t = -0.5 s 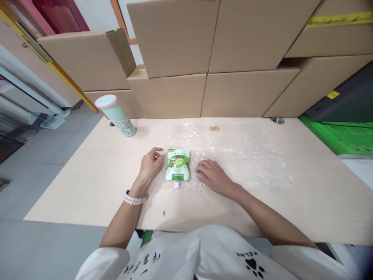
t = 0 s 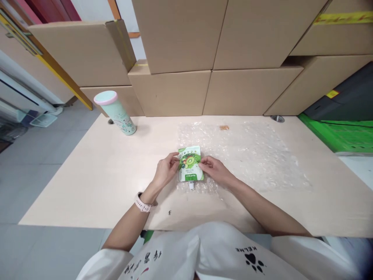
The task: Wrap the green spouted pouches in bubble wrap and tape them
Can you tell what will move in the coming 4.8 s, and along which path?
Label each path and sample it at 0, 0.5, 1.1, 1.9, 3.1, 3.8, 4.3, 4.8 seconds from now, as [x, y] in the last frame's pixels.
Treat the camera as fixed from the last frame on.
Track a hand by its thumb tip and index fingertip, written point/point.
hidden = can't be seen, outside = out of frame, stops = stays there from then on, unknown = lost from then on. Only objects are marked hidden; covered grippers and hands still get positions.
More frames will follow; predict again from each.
green spouted pouch: [191, 165] [193, 160] [193, 169] [191, 169] [193, 170] [215, 169] [219, 173] [214, 170]
clear bubble wrap sheet: [239, 157] [239, 157] [239, 157] [241, 156] [244, 157] [258, 158] [255, 157] [257, 165]
left hand: [178, 163]/[180, 155] [174, 161]/[174, 154] [177, 169]/[177, 157] [181, 166]/[177, 167] [184, 164]/[179, 156] [226, 170]/[231, 165] [220, 164]/[224, 155] [212, 195]/[213, 173]
right hand: [197, 165]/[197, 165] [197, 164]/[195, 159] [195, 171]/[194, 165] [200, 171]/[193, 163] [201, 181]/[196, 170] [229, 180]/[234, 188] [229, 175]/[224, 173] [225, 177]/[223, 173]

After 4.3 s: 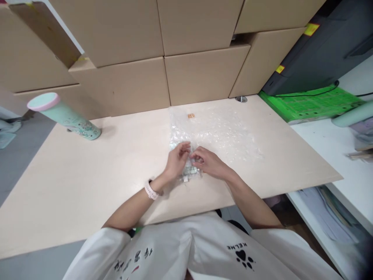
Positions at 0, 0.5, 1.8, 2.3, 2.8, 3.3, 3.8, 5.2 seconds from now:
green spouted pouch: [188, 162] [184, 161] [198, 158] [199, 154] [198, 153] [196, 151] [194, 151] [197, 147]
clear bubble wrap sheet: [212, 140] [213, 144] [214, 145] [211, 140] [209, 139] [208, 137] [206, 137] [195, 136]
left hand: [186, 153]/[190, 144] [183, 184]/[181, 163] [202, 181]/[210, 167] [208, 179]/[210, 172] [209, 178]/[208, 169] [207, 171]/[203, 160] [188, 148]/[185, 140] [201, 159]/[209, 142]
right hand: [195, 162]/[191, 160] [194, 164]/[191, 161] [197, 166]/[198, 167] [215, 147]/[209, 147] [216, 148]/[212, 150] [208, 149]/[203, 148] [197, 150]/[195, 144] [203, 149]/[203, 145]

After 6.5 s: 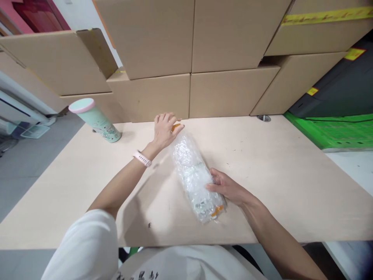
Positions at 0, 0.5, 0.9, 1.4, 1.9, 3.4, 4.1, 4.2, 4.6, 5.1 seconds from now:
green spouted pouch: [202, 191] [200, 178] [195, 173] [194, 171] [192, 171] [184, 175] [175, 172] [174, 173] [172, 179] [165, 175]
clear bubble wrap sheet: [196, 176] [200, 176] [195, 172] [194, 171] [192, 171] [190, 153] [197, 156] [196, 156] [220, 167] [220, 167]
left hand: [184, 126]/[181, 125] [180, 149]/[202, 157] [193, 161]/[192, 156] [202, 183]/[198, 156] [179, 164]/[179, 153] [173, 171]/[171, 161] [163, 164]/[161, 156] [169, 167]/[163, 155] [171, 170]/[168, 155] [144, 165]/[144, 155]
right hand: [206, 184]/[204, 177] [209, 178]/[207, 168] [203, 171]/[210, 163] [199, 175]/[197, 156] [212, 163]/[209, 159] [199, 167]/[197, 166] [190, 178]/[185, 168] [187, 181]/[181, 168] [181, 189]/[175, 169] [196, 171]/[194, 165]

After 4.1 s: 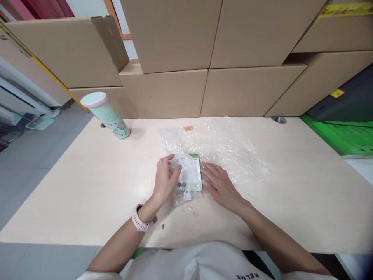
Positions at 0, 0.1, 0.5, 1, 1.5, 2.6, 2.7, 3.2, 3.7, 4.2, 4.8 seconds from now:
green spouted pouch: [188, 173] [187, 174] [185, 181] [176, 175] [177, 173] [180, 174] [183, 172] [205, 176] stops
clear bubble wrap sheet: [211, 157] [210, 157] [237, 170] [237, 170] [237, 170] [237, 171] [238, 172] [244, 169] [244, 169] [247, 171] [227, 167]
left hand: [177, 165]/[174, 156] [184, 168]/[176, 155] [187, 172]/[182, 155] [156, 164]/[155, 153] [170, 167]/[171, 156] [171, 162]/[169, 157] [173, 163]/[174, 158] [207, 203]/[215, 186] [209, 203]/[216, 189] [195, 178]/[193, 162] [210, 204]/[215, 181]
right hand: [205, 180]/[198, 169] [202, 183]/[195, 169] [195, 191]/[190, 170] [210, 173]/[207, 166] [195, 191]/[187, 181] [191, 197]/[184, 183] [193, 194]/[187, 180] [213, 171]/[223, 182] [218, 173]/[216, 172] [214, 175]/[210, 175] [214, 185]/[214, 192]

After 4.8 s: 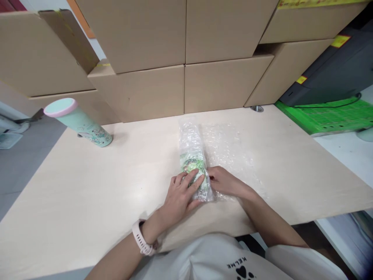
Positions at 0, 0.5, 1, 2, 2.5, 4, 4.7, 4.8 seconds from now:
green spouted pouch: [195, 174] [194, 174] [195, 174] [193, 171] [194, 172] [190, 181] [187, 172] [187, 172]
clear bubble wrap sheet: [214, 161] [215, 161] [209, 162] [200, 159] [195, 157] [190, 181] [187, 171] [187, 172]
left hand: [202, 200]/[204, 177] [198, 192]/[195, 172] [191, 194]/[190, 170] [200, 191]/[205, 177] [200, 196]/[203, 178] [183, 174]/[182, 163] [206, 201]/[189, 167] [206, 202]/[189, 167]
right hand: [203, 180]/[204, 188] [202, 175]/[201, 178] [197, 177]/[193, 175] [214, 168]/[222, 174] [199, 173]/[197, 171] [200, 172]/[204, 155] [188, 195]/[185, 166] unknown

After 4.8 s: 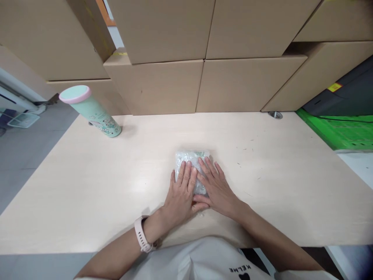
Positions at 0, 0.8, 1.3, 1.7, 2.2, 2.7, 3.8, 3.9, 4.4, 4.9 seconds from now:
green spouted pouch: [194, 173] [196, 164] [193, 184] [186, 183] [184, 176] [188, 173] [170, 172] [169, 174] [177, 173] [177, 174]
clear bubble wrap sheet: [194, 173] [195, 160] [209, 171] [223, 159] [252, 162] [227, 163] [232, 165] stops
left hand: [210, 207]/[197, 168] [186, 186]/[183, 169] [192, 186]/[188, 163] [178, 173]/[167, 155] [173, 173]/[165, 151] [207, 208]/[210, 188] [160, 165]/[157, 154] [162, 166]/[159, 156] [169, 167]/[163, 154] [162, 165]/[159, 155]

